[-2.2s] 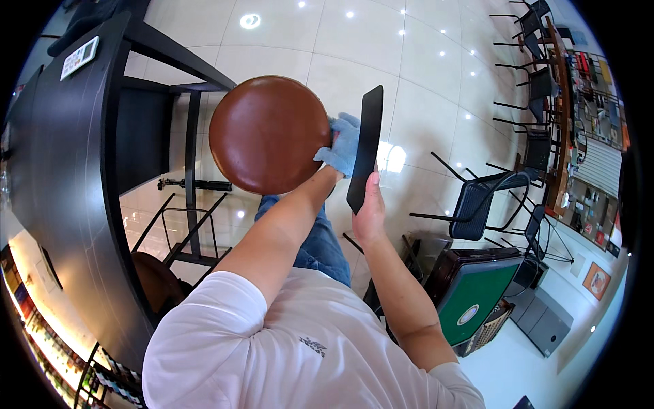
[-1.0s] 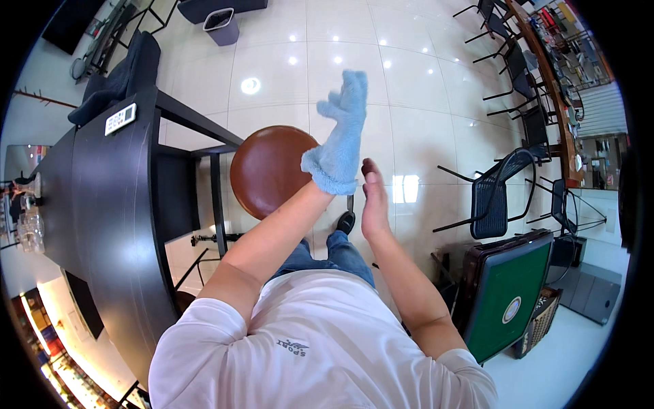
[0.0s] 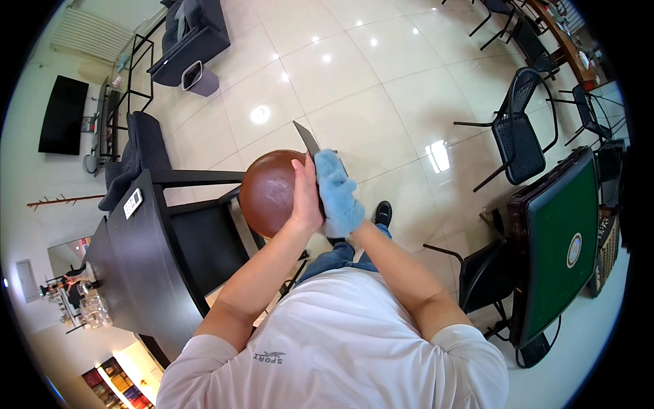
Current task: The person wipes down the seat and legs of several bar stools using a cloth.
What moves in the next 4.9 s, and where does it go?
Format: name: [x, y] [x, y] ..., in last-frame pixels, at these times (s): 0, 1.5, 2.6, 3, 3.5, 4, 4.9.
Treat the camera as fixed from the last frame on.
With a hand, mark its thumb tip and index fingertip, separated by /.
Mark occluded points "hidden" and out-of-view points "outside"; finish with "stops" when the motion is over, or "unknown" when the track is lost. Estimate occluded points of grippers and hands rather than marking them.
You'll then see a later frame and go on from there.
blue cleaning cloth: [336, 194] [358, 173] [352, 176] [340, 191] [348, 206] [351, 189] [345, 145]
left hand: [293, 156]/[325, 149] [306, 158]/[305, 151] [316, 163]/[311, 156] [301, 164]/[310, 157] [297, 158]/[317, 151] [269, 226]/[278, 224] [280, 210]/[273, 203]
right hand: [314, 178]/[317, 163] [331, 177]/[337, 169] [334, 162]/[331, 167] [322, 171]/[320, 158] [329, 188]/[325, 193] [333, 197]/[330, 184] [324, 146]/[319, 130]

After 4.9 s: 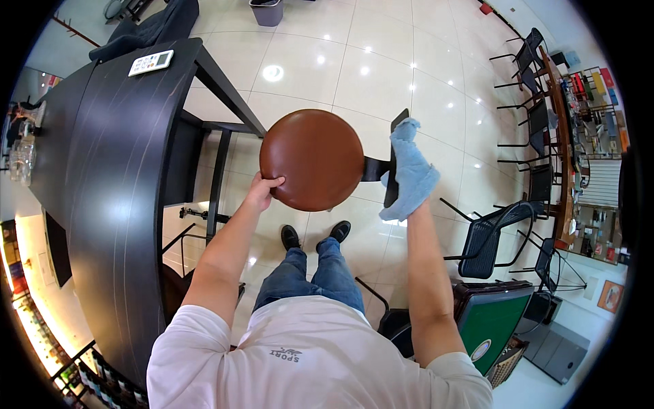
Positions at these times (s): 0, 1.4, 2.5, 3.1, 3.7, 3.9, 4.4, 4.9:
blue cleaning cloth: [410, 172] [395, 198] [377, 146] [398, 187] [380, 173] [381, 174] [373, 176] [356, 181]
bar stool with round brown seat and black backrest: [312, 160] [364, 131] stops
left hand: [285, 176]/[278, 165] [338, 143]/[323, 131] [337, 144]/[313, 125] [367, 141]/[370, 116] [370, 135]/[368, 113] [371, 136]/[369, 114] [370, 132]/[367, 109] [372, 136]/[372, 114]
right hand: [394, 159]/[397, 143] [384, 179]/[398, 169] [373, 151]/[379, 137] [382, 174]/[396, 164] [372, 157]/[380, 150] [371, 157]/[380, 152] [370, 162]/[371, 163] [365, 172]/[364, 175]

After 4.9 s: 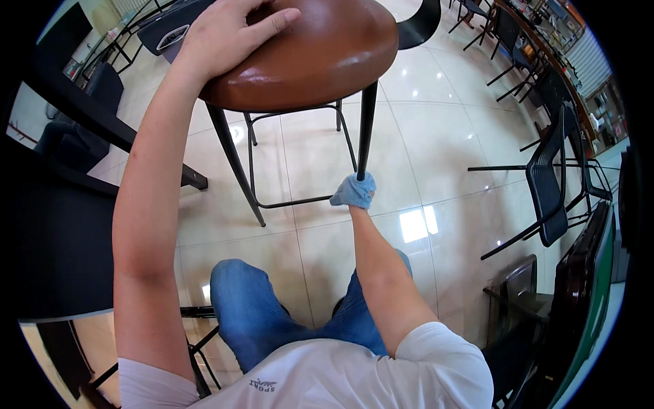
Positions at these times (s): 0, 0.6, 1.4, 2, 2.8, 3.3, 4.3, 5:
blue cleaning cloth: [355, 191] [348, 199] [244, 138] [256, 205] [290, 187] [304, 208] [306, 204] [370, 172]
left hand: [305, 11]/outside [306, 10]/outside [303, 14]/[275, 12] [301, 7]/[270, 12] [313, 6]/[282, 3] [301, 6]/outside unknown
right hand: [362, 173]/[363, 177] [356, 175]/[352, 178] [238, 89]/[214, 82] [251, 188]/[259, 196] [275, 196]/[277, 192] [315, 202]/[316, 199] [343, 194]/[330, 181] [361, 175]/[363, 163]

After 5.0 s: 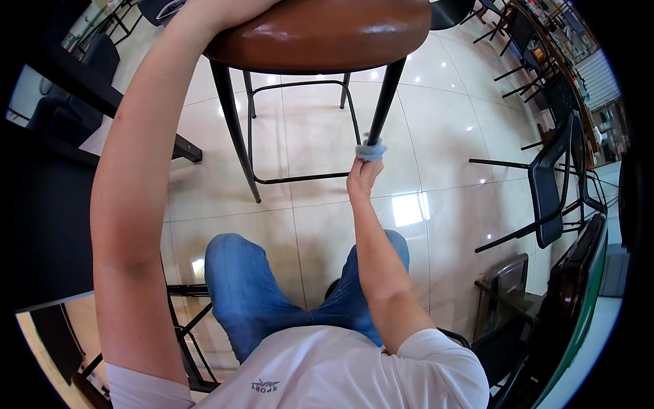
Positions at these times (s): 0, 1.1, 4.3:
blue cleaning cloth: [370, 151] [365, 183] [251, 186]
right hand: [361, 155]/[364, 142] [371, 175]/[367, 170] [260, 184]/[249, 173]

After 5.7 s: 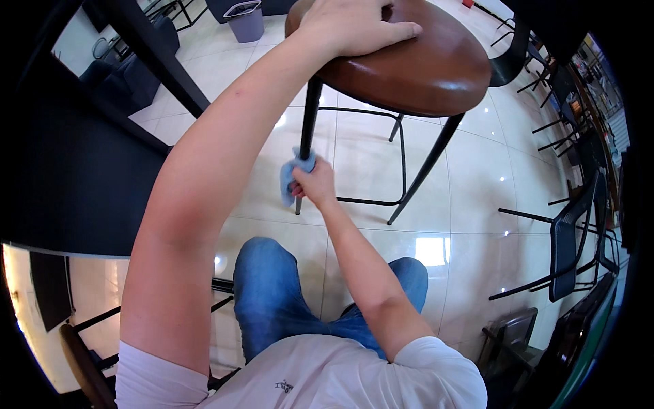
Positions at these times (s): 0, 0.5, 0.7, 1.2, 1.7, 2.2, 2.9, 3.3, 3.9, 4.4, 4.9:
blue cleaning cloth: [294, 174] [377, 179] [458, 156] [446, 143] [454, 148] [439, 143] [412, 134] [403, 146] [322, 159] [316, 155] [317, 154]
bar stool with round brown seat and black backrest: [393, 63] [393, 63] [393, 63] [399, 49] [404, 60] [391, 85] [370, 80] [367, 67] [381, 59] [396, 70] [411, 85]
left hand: [417, 28]/[383, 12] [406, 22]/outside outside [450, 84]/[454, 93] [406, 84]/[443, 91] [341, 112]/[409, 113] [244, 16]/[291, 31] outside/[297, 2] outside/[327, 3] outside/[345, 0] [324, 3]/[349, 11]
right hand: [296, 165]/[298, 161] [391, 181]/[388, 168] [471, 157]/[470, 145] [459, 136]/[443, 127] [476, 135]/[462, 122] [484, 84]/[471, 74] [450, 108]/[426, 109] [439, 119]/[414, 117] [354, 125]/[333, 133] [354, 118]/[331, 130] [356, 119]/[335, 119]

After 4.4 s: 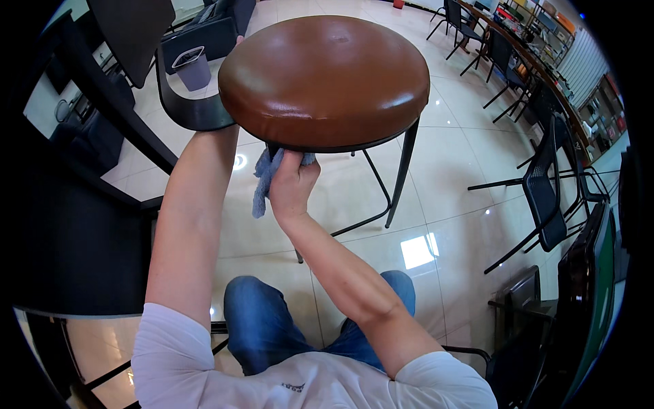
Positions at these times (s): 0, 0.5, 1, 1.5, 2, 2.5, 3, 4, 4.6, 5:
blue cleaning cloth: [268, 176] [268, 175] [414, 197] [429, 141] [410, 106] [404, 116] [379, 200] [419, 123] [271, 137] [281, 141]
bar stool with round brown seat and black backrest: [323, 84] [342, 93] [326, 82] stops
left hand: [242, 32]/[270, 33] [252, 40]/[276, 42] [203, 155]/[218, 150] [365, 161]/[381, 83] [338, 111]/[354, 52] [346, 110]/[370, 51] [351, 107]/[365, 49] [356, 112]/[359, 52] [355, 80]/[347, 57] [357, 78]/[347, 54]
right hand: [292, 136]/[276, 151] [294, 136]/[277, 141] [407, 200]/[413, 172] [397, 137]/[408, 132] [379, 100]/[400, 99] [378, 108]/[386, 109] [369, 190]/[367, 191] [396, 115]/[399, 108] [254, 125]/[259, 108] [262, 159]/[268, 148]

